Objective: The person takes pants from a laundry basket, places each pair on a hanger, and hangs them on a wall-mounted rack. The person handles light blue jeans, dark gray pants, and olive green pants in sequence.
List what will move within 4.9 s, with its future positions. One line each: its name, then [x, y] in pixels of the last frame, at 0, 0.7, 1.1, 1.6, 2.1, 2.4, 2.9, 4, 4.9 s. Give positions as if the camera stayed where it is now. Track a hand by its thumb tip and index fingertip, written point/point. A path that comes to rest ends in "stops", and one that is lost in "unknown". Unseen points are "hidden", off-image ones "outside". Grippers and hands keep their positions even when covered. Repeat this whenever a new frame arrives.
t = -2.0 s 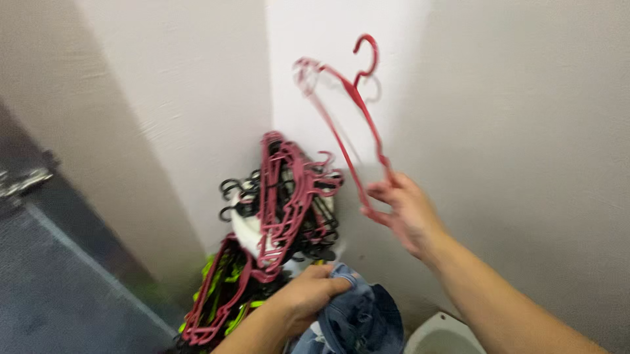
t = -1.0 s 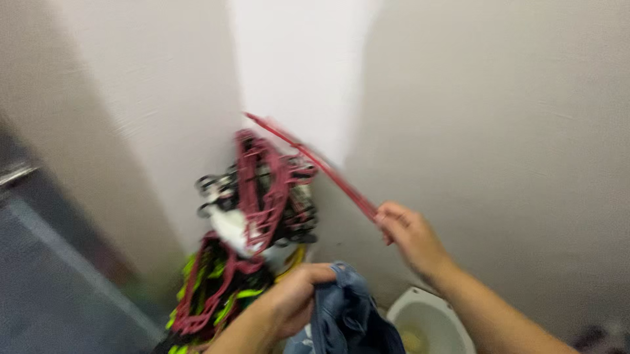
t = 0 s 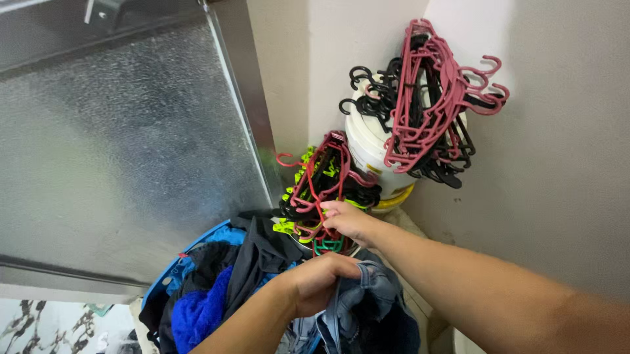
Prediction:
light blue jeans: [366, 310] [397, 299] [415, 294] [419, 293] [401, 282] [398, 278] [399, 277] [433, 234] [429, 218]
pink plastic hanger: [428, 96] [424, 111] [422, 109] [413, 112] [424, 96] [419, 113] [427, 111] [419, 105] [419, 105]
pink plastic hanger: hidden hidden hidden [401, 140] [362, 148] [361, 135] [361, 134] [342, 140] [338, 120]
left hand: [360, 278]/[379, 277] [400, 266]/[410, 276] [417, 282]/[428, 292] [420, 288]/[434, 296] [404, 256]/[417, 264] [400, 246]/[416, 255] [399, 240]/[415, 249] [362, 167]/[353, 145] [369, 137]/[359, 136]
right hand: [327, 223]/[321, 205] [408, 138]/[416, 139] [399, 146]/[420, 131] [398, 125]/[401, 126] [419, 121]/[418, 117] [415, 126]/[416, 129] [426, 135]/[436, 133] [398, 180]/[414, 134] [423, 159]/[426, 149]

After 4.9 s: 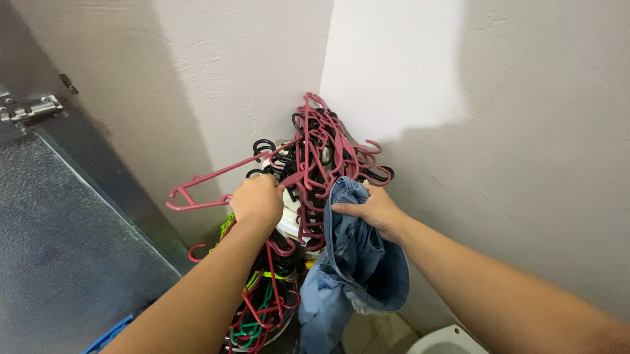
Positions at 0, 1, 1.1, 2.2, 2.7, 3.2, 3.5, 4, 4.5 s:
light blue jeans: [349, 265] [356, 264] [355, 263] [347, 284] [367, 300] outside outside outside outside
pink plastic hanger: [325, 152] [333, 147] [328, 151] [293, 170] [315, 155] [475, 229] [603, 235] outside outside
pink plastic hanger: [246, 179] [261, 182] [254, 183] [245, 214] stops
left hand: [283, 189]/[275, 189] [313, 144]/[315, 156] [311, 146]/[310, 156] [257, 201]/[262, 209] [278, 197]/[285, 208] [441, 269]/[442, 276] [458, 297]/[502, 253] [571, 303]/[579, 316] [585, 247]/[603, 273]
right hand: [335, 208]/[339, 195] [345, 206]/[349, 191] [346, 205]/[349, 191] [344, 222]/[343, 214] [365, 213]/[353, 226] [477, 238]/[450, 244] [593, 261]/[535, 256] outside outside

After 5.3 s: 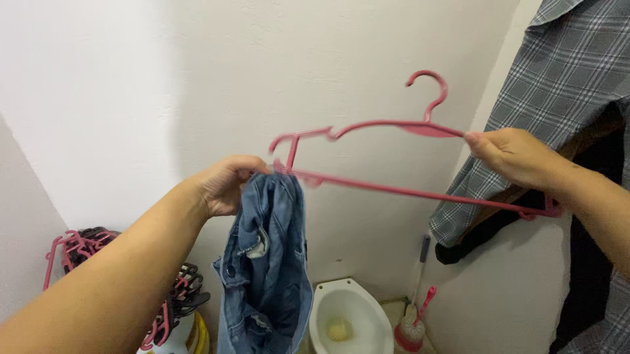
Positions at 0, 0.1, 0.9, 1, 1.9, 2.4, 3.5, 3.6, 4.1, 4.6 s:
light blue jeans: [266, 265] [265, 266] [266, 269] [268, 269] [258, 251] [256, 261] [323, 226] [324, 226] [324, 245] [303, 251]
pink plastic hanger: [413, 162] [407, 162] [387, 173] [387, 168] [344, 127] [308, 115] [290, 86] [287, 91] [272, 219] [254, 214]
left hand: [265, 170]/[270, 175] [264, 169]/[268, 175] [255, 167]/[265, 175] [258, 167]/[267, 176] [292, 113]/[274, 132] [259, 99]/[242, 115] [181, 118]/[169, 145] [186, 126]/[177, 151] [342, 128]/[327, 92] [350, 138]/[310, 132]
right hand: [462, 136]/[484, 171] [456, 137]/[478, 172] [437, 157]/[449, 182] [439, 149]/[446, 170] [391, 132]/[406, 100] [319, 280]/[317, 266] [414, 81]/[438, 46] [412, 64]/[426, 36] [345, 104]/[337, 91] [374, 104]/[359, 100]

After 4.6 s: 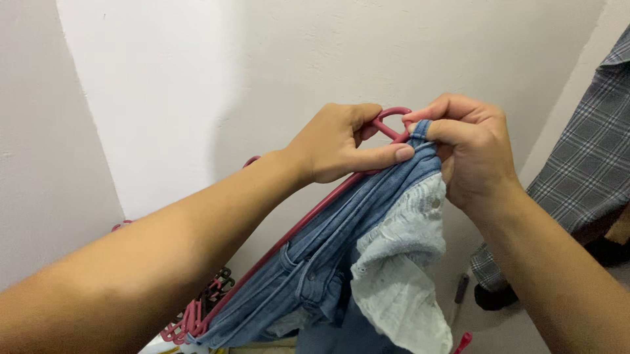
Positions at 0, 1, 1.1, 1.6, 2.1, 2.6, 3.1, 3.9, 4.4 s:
light blue jeans: [340, 265] [336, 284] [339, 285] [362, 255] [341, 251] [367, 252] [419, 240] outside outside
pink plastic hanger: [295, 221] [307, 170] [309, 173] [371, 86] [395, 127] [410, 86] [458, 29] outside outside
left hand: [403, 158]/[361, 148] [398, 196]/[414, 125] [403, 188]/[416, 83] [262, 177]/[218, 172] [297, 132]/[298, 127] [300, 109]/[302, 105] [337, 101]/[335, 105] outside outside
right hand: [431, 127]/[416, 122] [423, 86]/[385, 143] [418, 89]/[394, 141] [538, 44]/[546, 91] [509, 165]/[517, 199] [549, 86]/[540, 116] outside unknown

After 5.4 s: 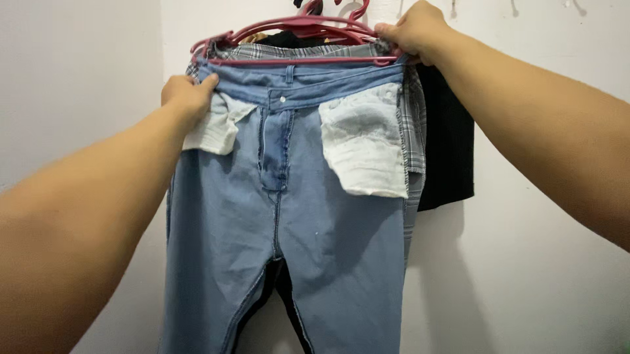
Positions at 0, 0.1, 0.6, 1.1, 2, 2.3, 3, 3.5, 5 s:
light blue jeans: [287, 202] [286, 206] [275, 210] [284, 241] [284, 241] [284, 241] hidden hidden hidden
pink plastic hanger: [300, 41] [299, 45] [283, 41] [300, 62] hidden hidden hidden hidden hidden
left hand: [216, 81]/[203, 97] [213, 87]/[199, 103] [232, 97]/[206, 69] [249, 178]/[223, 137] unknown
right hand: [376, 30]/[393, 46] [369, 29]/[389, 46] [352, 53]/[381, 37] [297, 156]/[311, 108] unknown

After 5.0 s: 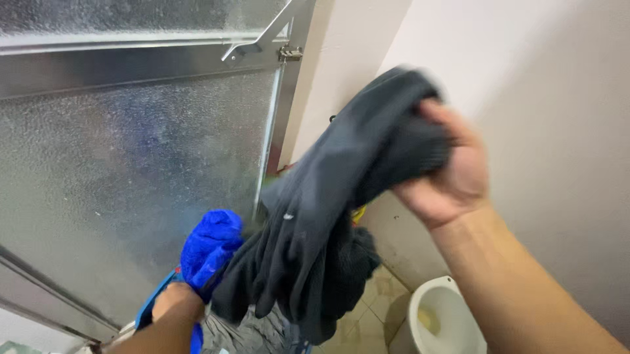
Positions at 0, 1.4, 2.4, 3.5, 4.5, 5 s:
dark gray pants: [325, 206] [313, 245] [269, 242] [336, 268] [363, 256] [370, 261]
bright blue towel: [210, 251] hidden [215, 309] [215, 309] hidden hidden
left hand: [215, 306]/[182, 275] [306, 258]/[305, 218] [257, 129]/[274, 161] [333, 224]/[340, 217] [364, 208]/[342, 206] [392, 187]/[413, 208]
right hand: [426, 104]/[388, 92] [299, 198]/[292, 184] [317, 189]/[317, 156] [294, 212]/[291, 207] [345, 227]/[335, 228] [357, 236]/[343, 237]

